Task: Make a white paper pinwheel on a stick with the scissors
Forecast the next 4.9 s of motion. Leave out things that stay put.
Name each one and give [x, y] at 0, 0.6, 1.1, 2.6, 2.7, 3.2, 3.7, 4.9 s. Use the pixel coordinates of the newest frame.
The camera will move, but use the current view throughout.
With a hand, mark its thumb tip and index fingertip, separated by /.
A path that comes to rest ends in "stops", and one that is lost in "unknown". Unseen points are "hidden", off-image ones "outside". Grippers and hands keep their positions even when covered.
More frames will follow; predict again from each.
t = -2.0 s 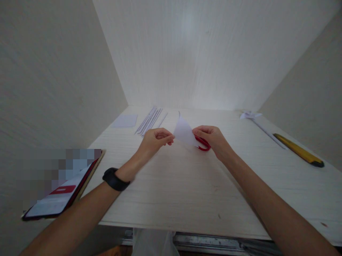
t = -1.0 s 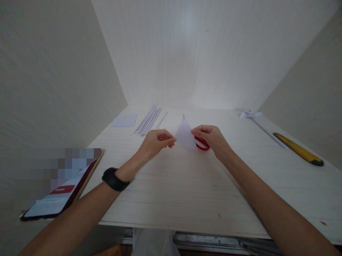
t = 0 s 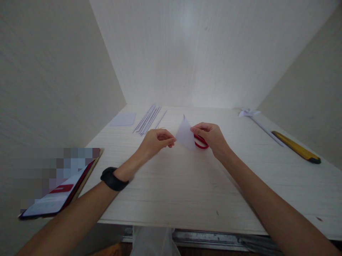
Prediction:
white paper square: [185, 135] [186, 137] [186, 137] [188, 137] [188, 139] [190, 139] [191, 142] [191, 144]
left hand: [176, 140]/[174, 142] [178, 142]/[175, 144] [179, 142]/[175, 144] [181, 146]/[177, 148] [181, 148]/[177, 149] [181, 147]/[178, 149] [182, 148]/[178, 151] [182, 151]/[178, 153]

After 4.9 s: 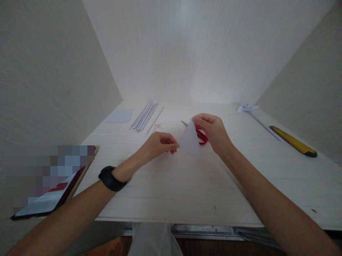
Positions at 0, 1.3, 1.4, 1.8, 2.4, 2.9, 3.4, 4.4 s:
white paper square: [190, 139] [183, 129] [184, 129] [181, 127] [178, 123] [176, 120] [175, 118] [172, 115]
left hand: [180, 147]/[176, 149] [175, 134]/[172, 136] [175, 134]/[172, 136] [173, 133]/[170, 134] [170, 129]/[168, 131] [169, 127]/[167, 130] [167, 125]/[165, 128] [166, 124]/[164, 127]
right hand: [192, 119]/[193, 122] [187, 124]/[189, 128] [187, 124]/[190, 127] [186, 126]/[187, 130] [186, 126]/[188, 131] [186, 126]/[188, 131] [185, 126]/[190, 132] [186, 126]/[189, 126]

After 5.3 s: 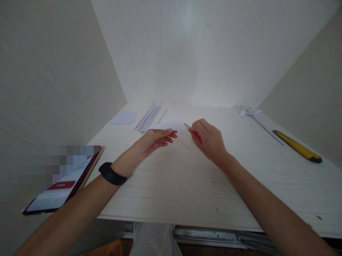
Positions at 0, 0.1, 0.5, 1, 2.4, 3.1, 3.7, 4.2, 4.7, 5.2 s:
white paper square: [173, 128] [172, 127] [171, 126] [177, 129] [179, 129] [179, 128] [176, 129] [177, 129] [178, 131] [177, 134]
left hand: [174, 131]/[175, 133] [173, 130]/[173, 133] [174, 133]/[172, 137] [176, 134]/[173, 137] [167, 123]/[165, 128] [162, 120]/[161, 124] [165, 121]/[167, 125] [168, 127]/[170, 126] [169, 125]/[169, 123] [172, 136]/[171, 121]
right hand: [192, 130]/[189, 133] [190, 131]/[188, 134] [194, 127]/[188, 125] [186, 131]/[190, 136] [187, 131]/[193, 137] [187, 131]/[193, 137] [186, 133]/[188, 136] [186, 133]/[188, 134] [187, 132]/[189, 134] [188, 131]/[190, 137]

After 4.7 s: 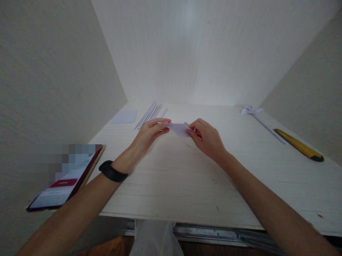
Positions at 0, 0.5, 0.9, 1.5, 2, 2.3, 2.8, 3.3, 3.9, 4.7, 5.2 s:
white paper square: [179, 129] [178, 133] [177, 137] [179, 133] [182, 129] [181, 126] [180, 125] [178, 133] [176, 139] [176, 135] [176, 136]
left hand: [169, 123]/[170, 122] [172, 134]/[171, 120] [174, 135]/[170, 116] [181, 140]/[182, 131] [177, 132]/[178, 129] [175, 129]/[175, 125] [175, 129]/[177, 125] [175, 130]/[177, 126] [178, 133]/[179, 131] [175, 130]/[178, 127] [177, 139]/[176, 126]
right hand: [188, 131]/[189, 132] [189, 130]/[190, 135] [185, 133]/[184, 132] [185, 133]/[183, 134] [188, 131]/[185, 127] [190, 130]/[187, 125] [189, 130]/[184, 123] [190, 134]/[185, 128] [184, 136]/[177, 133] [190, 141]/[175, 130] [189, 144]/[173, 130]

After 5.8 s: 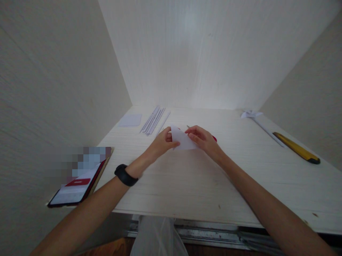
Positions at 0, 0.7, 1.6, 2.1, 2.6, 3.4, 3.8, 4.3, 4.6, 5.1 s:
white paper square: [181, 140] [184, 141] [182, 136] [180, 132] [180, 130] [179, 128] [184, 134] [187, 138] [188, 138] [189, 141]
left hand: [183, 144]/[180, 131] [183, 148]/[183, 145] [182, 144]/[181, 141] [179, 143]/[177, 137] [179, 141]/[176, 135] [177, 138]/[172, 133] [180, 142]/[179, 138] [182, 145]/[180, 142] stops
right hand: [188, 135]/[186, 135] [184, 139]/[187, 141] [187, 134]/[190, 137] [191, 132]/[192, 135] stops

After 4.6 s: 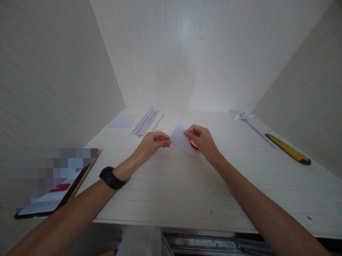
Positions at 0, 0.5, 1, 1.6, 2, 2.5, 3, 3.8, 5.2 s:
white paper square: [180, 139] [181, 142] [182, 144] [184, 146] [184, 146] [184, 146] [184, 146] [181, 141] [174, 127]
left hand: [172, 143]/[171, 142] [173, 144]/[171, 143] [174, 146]/[172, 145] [174, 148]/[172, 146] [174, 148]/[173, 146] [175, 148]/[173, 147] [174, 148]/[173, 147] [173, 142]/[171, 142] [168, 133]/[166, 133]

